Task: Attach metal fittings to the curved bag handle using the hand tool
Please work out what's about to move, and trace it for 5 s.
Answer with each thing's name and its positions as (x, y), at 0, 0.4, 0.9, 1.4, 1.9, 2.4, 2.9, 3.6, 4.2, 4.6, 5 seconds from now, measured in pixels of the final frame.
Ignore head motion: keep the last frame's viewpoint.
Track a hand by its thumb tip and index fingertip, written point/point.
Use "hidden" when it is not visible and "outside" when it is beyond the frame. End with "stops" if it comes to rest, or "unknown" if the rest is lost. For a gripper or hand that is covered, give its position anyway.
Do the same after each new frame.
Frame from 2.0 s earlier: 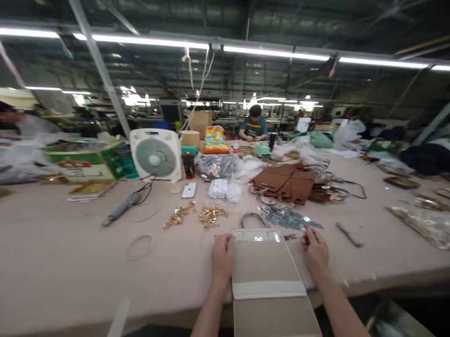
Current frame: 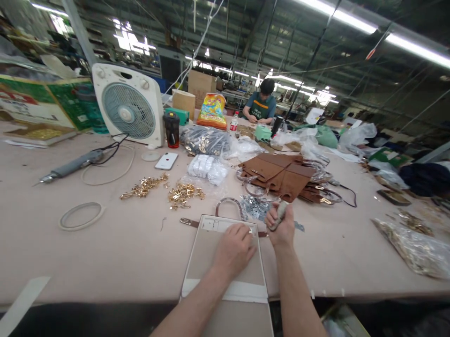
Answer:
grey wrapped-handle hand tool: (280, 215) (261, 217) (254, 218) (252, 230) (259, 236) (253, 231) (248, 228) (265, 230) (250, 223) (226, 219) (224, 221)
left hand: (255, 248)/(255, 239) (253, 243)/(252, 239) (252, 240)/(251, 240) (256, 244)/(249, 222) (259, 248)/(248, 222) (258, 247)/(248, 222) (258, 247)/(247, 222) (242, 238)/(241, 216) (230, 233)/(231, 229) stops
right hand: (290, 205)/(275, 206) (275, 203)/(269, 209) (267, 201)/(262, 209) (260, 221)/(255, 229) (282, 222)/(275, 234) (265, 214)/(259, 227) (259, 204)/(258, 220) (279, 213)/(277, 220) (267, 205)/(265, 214) (242, 196)/(241, 205) (243, 200)/(241, 210)

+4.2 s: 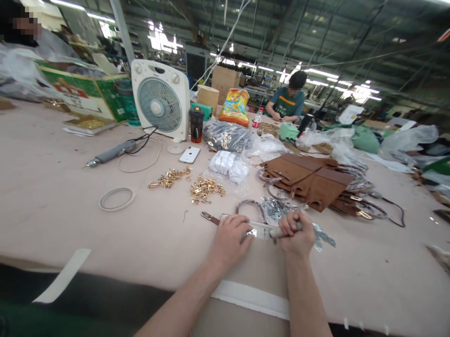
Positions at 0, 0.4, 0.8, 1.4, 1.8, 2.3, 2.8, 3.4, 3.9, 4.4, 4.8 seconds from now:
grey wrapped-handle hand tool: (284, 230) (257, 222) (255, 225) (276, 225) (329, 248) (320, 251) (326, 267) (326, 267) (326, 267) (323, 242) (264, 211)
left hand: (252, 236)/(255, 232) (250, 236)/(253, 231) (251, 236)/(251, 230) (254, 243)/(255, 229) (254, 236)/(255, 234) (254, 231)/(254, 232) (250, 224)/(251, 228) (249, 223)/(251, 225) (254, 234)/(255, 229) (251, 233)/(255, 229) (250, 232)/(253, 227)
right hand: (301, 211)/(296, 221) (271, 198)/(267, 208) (272, 202)/(268, 213) (300, 212)/(295, 223) (318, 226)/(318, 235) (300, 235)/(301, 228) (257, 234)/(254, 231) (256, 230)/(255, 227) (303, 234)/(302, 226) (334, 234)/(323, 228) (272, 198)/(267, 201)

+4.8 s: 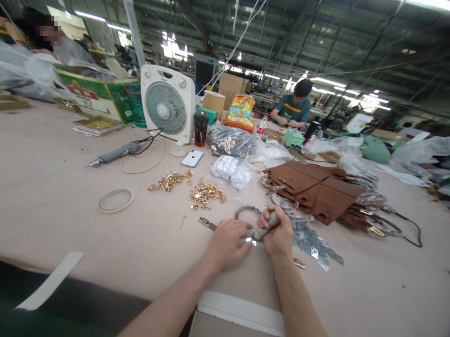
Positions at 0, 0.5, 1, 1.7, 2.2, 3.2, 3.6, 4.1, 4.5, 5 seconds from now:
grey wrapped-handle hand tool: (266, 226) (257, 226) (253, 226) (254, 228) (249, 235) (249, 244) (251, 245) (250, 241) (248, 238) (242, 231)
left hand: (250, 244)/(254, 239) (251, 242)/(253, 238) (251, 241)/(253, 239) (251, 242)/(254, 239) (252, 241)/(254, 239) (258, 252)/(256, 241) (260, 256)/(257, 237) stops
right hand: (276, 208)/(270, 211) (278, 207)/(270, 218) (274, 210)/(268, 222) (273, 211)/(269, 224) (259, 231)/(256, 245) (266, 227)/(260, 241) (280, 221)/(273, 236) (264, 215)/(261, 231) (270, 211)/(266, 226) (263, 205)/(259, 219)

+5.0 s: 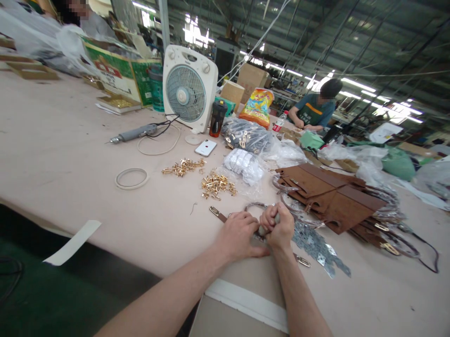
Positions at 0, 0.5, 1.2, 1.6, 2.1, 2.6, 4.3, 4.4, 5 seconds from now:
grey wrapped-handle hand tool: (269, 225) (264, 230) (263, 237) (276, 230) (267, 229) (284, 233) (346, 288) (356, 296) (351, 301)
left hand: (269, 253)/(263, 232) (266, 251)/(259, 236) (263, 245)/(260, 235) (267, 252)/(263, 231) (266, 251)/(260, 233) (252, 220)/(252, 208) (232, 228)/(243, 223) (234, 224)/(244, 222) (239, 226)/(243, 221)
right hand: (279, 204)/(273, 217) (264, 216)/(261, 232) (263, 228)/(258, 243) (293, 214)/(281, 227) (278, 213)/(271, 230) (302, 216)/(295, 226) (337, 276)/(337, 282) (354, 282)/(349, 286) (349, 278)/(342, 266)

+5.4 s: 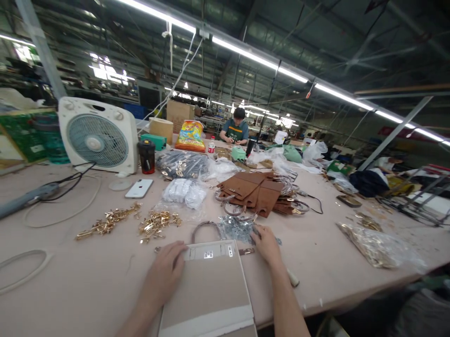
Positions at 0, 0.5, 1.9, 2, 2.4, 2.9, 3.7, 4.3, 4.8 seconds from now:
grey wrapped-handle hand tool: (291, 277) (291, 277) (291, 277) (291, 277) (291, 277) (291, 277) (291, 277) (291, 277) (276, 261)
beige bag panel with curved handle: (207, 310) (207, 309) (196, 322) stops
small silver metal backing plate: hidden (258, 225) (182, 252) (182, 252) (180, 254) (176, 261) stops
left hand: (181, 255)/(187, 249) (180, 253)/(187, 248) (183, 267)/(184, 258) (184, 266)/(183, 258) (184, 267)/(184, 257) (188, 271)/(184, 252) (187, 268)/(183, 253) (177, 264)/(184, 248) (176, 264)/(182, 250)
right hand: (254, 233)/(252, 226) (258, 228)/(257, 229) (184, 248)/(186, 253) (184, 249)/(186, 253) (182, 250)/(184, 255) (179, 254)/(181, 257) (180, 258)/(180, 259) (184, 254)/(180, 246) (258, 246)/(267, 233)

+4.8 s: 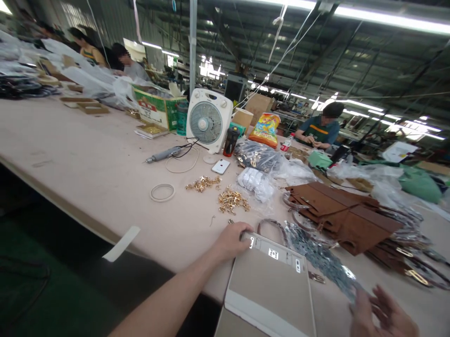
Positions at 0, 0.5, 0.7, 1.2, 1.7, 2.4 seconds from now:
grey wrapped-handle hand tool: (360, 316) (324, 269) (311, 252) (263, 229) (259, 229) (257, 238)
left hand: (248, 242)/(255, 233) (248, 243)/(255, 232) (248, 243)/(256, 234) (248, 242)/(255, 231) (248, 242)/(258, 236) (258, 260)/(257, 244)

